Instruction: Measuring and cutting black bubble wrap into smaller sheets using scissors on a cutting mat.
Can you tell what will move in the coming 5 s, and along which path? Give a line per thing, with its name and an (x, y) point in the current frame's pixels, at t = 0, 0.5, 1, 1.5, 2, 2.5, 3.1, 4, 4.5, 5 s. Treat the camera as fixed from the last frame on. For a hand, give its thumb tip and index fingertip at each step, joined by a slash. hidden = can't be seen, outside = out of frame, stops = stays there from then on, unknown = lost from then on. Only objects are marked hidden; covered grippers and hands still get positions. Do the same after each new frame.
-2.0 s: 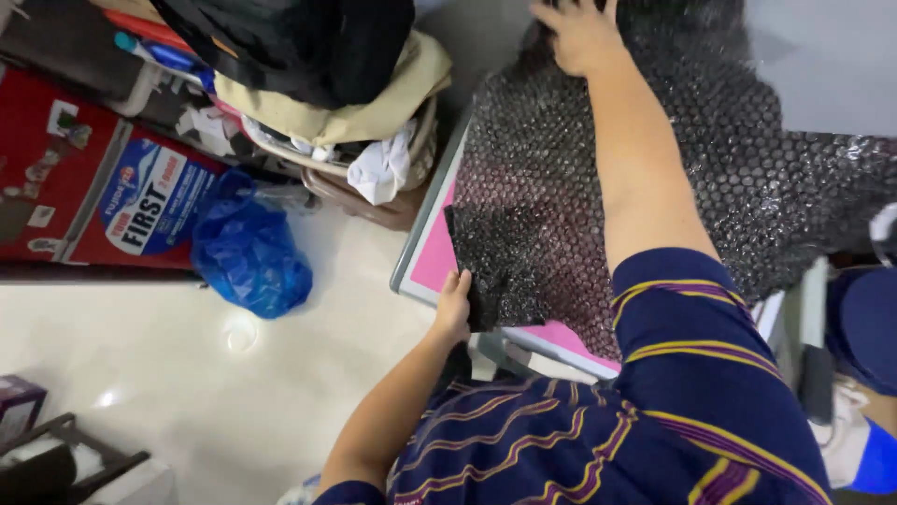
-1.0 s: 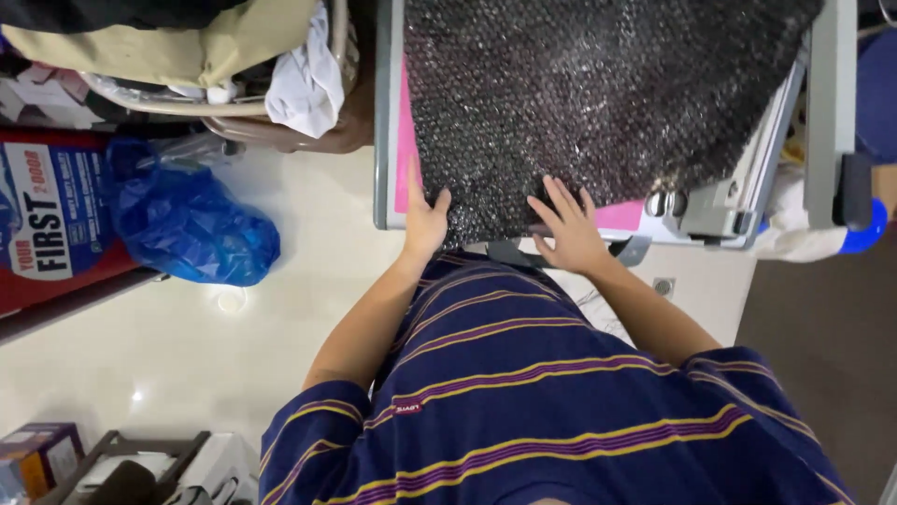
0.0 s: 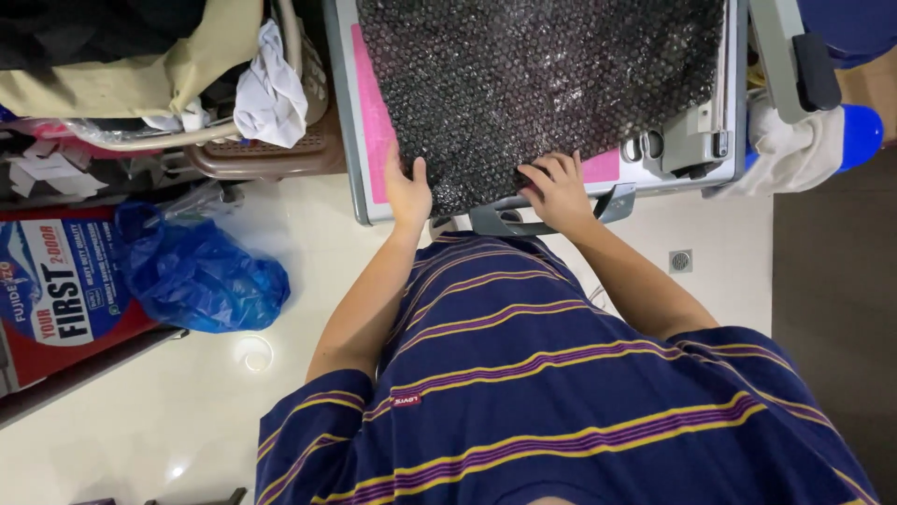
large black bubble wrap sheet: (540, 77) (537, 76) (538, 89) (538, 89) (538, 89) (538, 89) (533, 36) (515, 35) (529, 11) (529, 11)
left hand: (422, 155)/(392, 137) (415, 164)/(391, 141) (407, 148)/(397, 145) (404, 148)/(395, 149) (400, 136)/(394, 140) (393, 85)/(351, 67) outside outside (396, 78)/(384, 47) outside
right hand: (522, 190)/(518, 168) (522, 191)/(517, 179) (522, 188)/(524, 187) (522, 190)/(523, 189) (518, 192)/(518, 191) (518, 193)/(520, 194) (516, 187)/(520, 187) (520, 185)/(522, 183) (525, 197)/(527, 196) (533, 207)/(535, 205)

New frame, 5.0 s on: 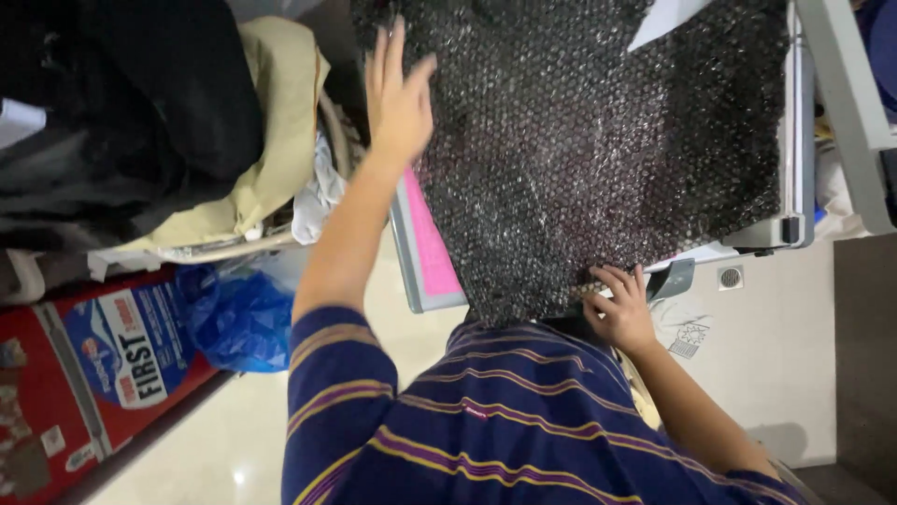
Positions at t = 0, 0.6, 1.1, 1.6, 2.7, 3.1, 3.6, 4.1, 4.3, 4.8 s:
large black bubble wrap sheet: (582, 133) (578, 110) (584, 110) (593, 109) (610, 201) (585, 206) (600, 214) (625, 238) stops
small black bubble wrap piece: (505, 260) (505, 260) (505, 260) (505, 260) (486, 264) (476, 260) (474, 249) (409, 294) (392, 352) (460, 283)
left hand: (421, 83)/(437, 64) outside unknown
right hand: (586, 299)/(588, 298) (581, 281)/(585, 285) (584, 286)/(587, 287) (589, 279)/(592, 281) (707, 253)/(710, 246) (699, 221)/(707, 208) (676, 209)/(666, 225) (574, 278)/(557, 255) (570, 277)/(554, 253) (531, 258)/(527, 235)

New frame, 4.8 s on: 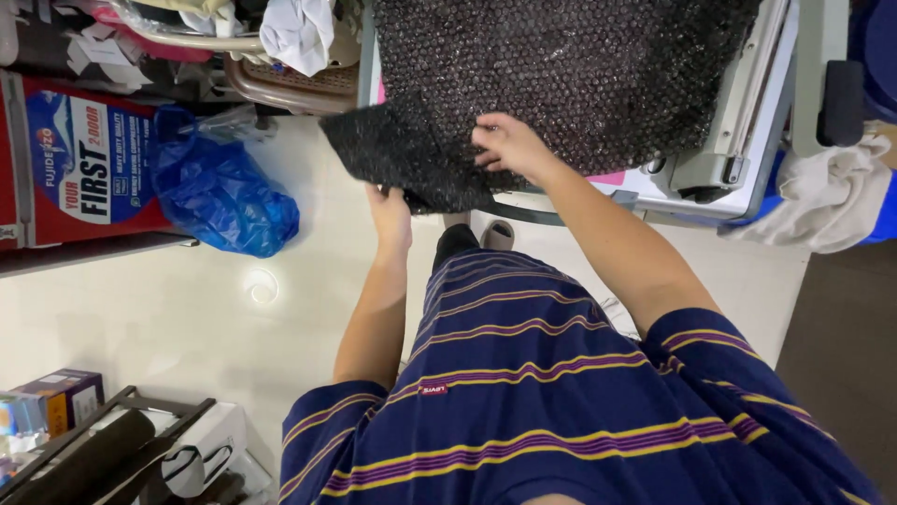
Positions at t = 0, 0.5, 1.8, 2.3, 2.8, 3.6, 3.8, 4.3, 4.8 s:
small black bubble wrap piece: (404, 154) (401, 168) (435, 134) (433, 131) (438, 127) (450, 129) stops
left hand: (397, 189)/(380, 165) (358, 187)/(344, 176) (394, 191)/(395, 195) (399, 187)/(398, 189) (397, 184)/(390, 170) (408, 182)/(402, 177) (407, 185)/(404, 179) stops
right hand: (472, 130)/(480, 118) (441, 169)/(444, 145) (479, 145)/(473, 126) (477, 143)/(473, 122) (483, 143)/(480, 123) (498, 140)/(492, 124) stops

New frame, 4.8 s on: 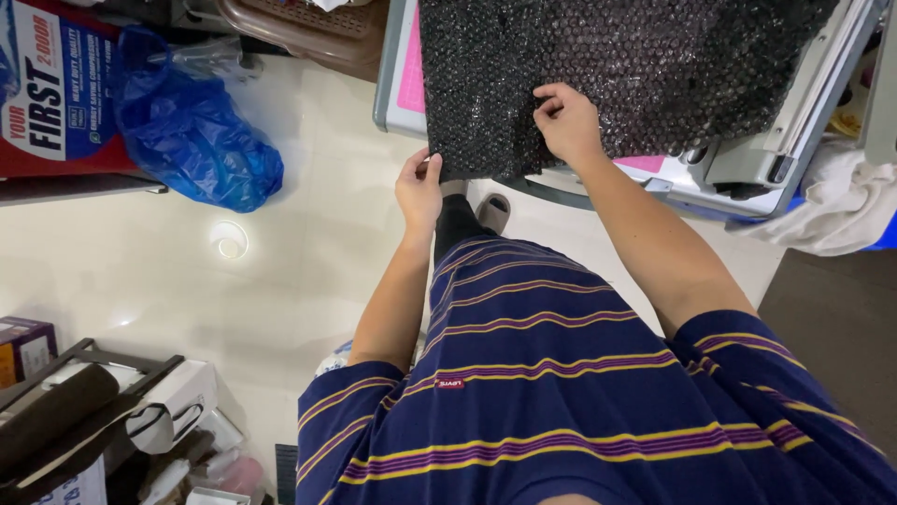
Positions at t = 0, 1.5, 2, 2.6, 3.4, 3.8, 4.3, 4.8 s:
white-handled scissors: (694, 150) (694, 150) (694, 150) (694, 150) (694, 150) (694, 150) (686, 172) (678, 193)
left hand: (435, 157)/(431, 150) (475, 161)/(466, 151) (485, 159)/(481, 163) (487, 155)/(487, 167) (495, 156)/(489, 164) (492, 149)/(483, 163) (484, 146)/(475, 156) (519, 84)/(526, 49)
right hand: (538, 113)/(532, 95) (529, 139)/(529, 102) (524, 135)/(520, 102) (517, 121)/(507, 99) (632, 146)/(624, 130) (673, 173)/(692, 153) (682, 157)/(688, 154) (664, 152)/(687, 161)

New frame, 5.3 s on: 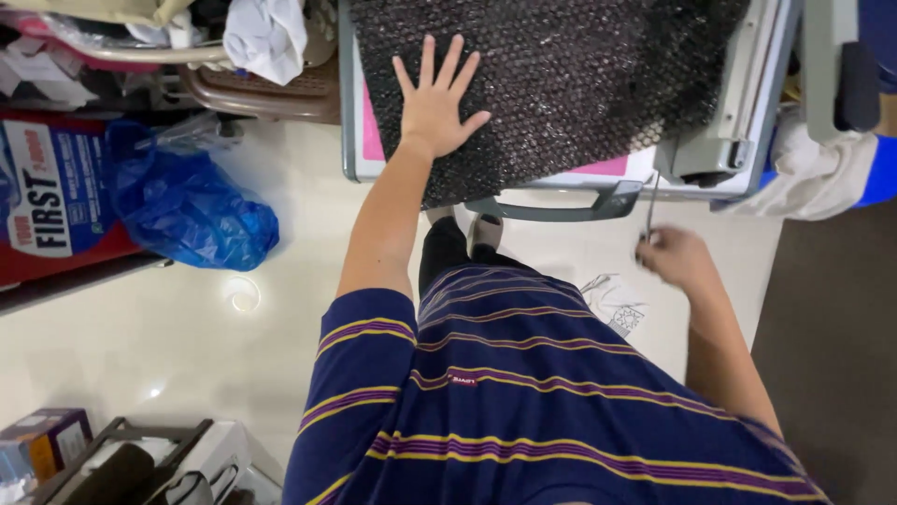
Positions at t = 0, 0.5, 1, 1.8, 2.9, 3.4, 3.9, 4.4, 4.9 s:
large black bubble wrap sheet: (547, 77) (547, 77) (547, 77) (547, 77) (547, 77) (547, 77) (547, 77) (547, 77) (540, 129)
small black bubble wrap piece: (437, 129) (437, 129) (437, 129) (437, 129) (439, 144) (434, 144) (392, 136) (457, 258) (473, 274)
white-handled scissors: (650, 217) (596, 239) (566, 249) (540, 232) (523, 225) (525, 224) (521, 216) (514, 212) (514, 211)
left hand: (490, 112)/(478, 53) (495, 113)/(484, 50) (482, 216)/(496, 191) (493, 201)/(495, 175) (460, 181)/(475, 168) (465, 176)/(465, 173) (421, 167)/(430, 179) (477, 214)/(486, 237) (480, 184)/(489, 195)
right hand: (641, 250)/(640, 255) (586, 260)/(586, 249) (559, 254)/(550, 267) (528, 238)/(522, 250) (511, 237)/(507, 244) (511, 239)/(508, 242) (506, 231)/(503, 236) (498, 229)/(496, 233) (499, 229)/(499, 231)

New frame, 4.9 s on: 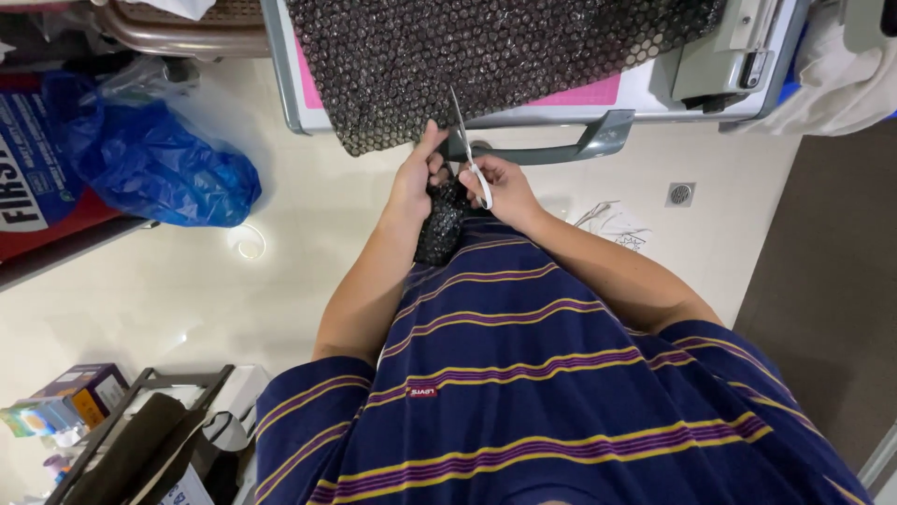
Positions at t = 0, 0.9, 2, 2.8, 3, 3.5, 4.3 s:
large black bubble wrap sheet: (484, 49) (484, 47) (491, 49) (502, 55) stops
small black bubble wrap piece: (442, 222) (445, 220) (448, 219) (454, 227) (455, 227) (455, 227) (465, 223)
white-handled scissors: (468, 154) (464, 150) (466, 148) (467, 138) (468, 138) (466, 141) (468, 126)
left hand: (434, 121)/(450, 131) (450, 126)/(447, 141) (443, 116)/(442, 141) (449, 138)/(442, 159) (449, 138)/(443, 160) (450, 140)/(440, 165) (457, 151)/(447, 172)
right hand: (460, 173)/(462, 174) (453, 165)/(455, 170) (454, 166)/(459, 168) (456, 149)/(457, 159) (456, 152)/(460, 160) (455, 156)/(460, 160) (456, 139)/(460, 148)

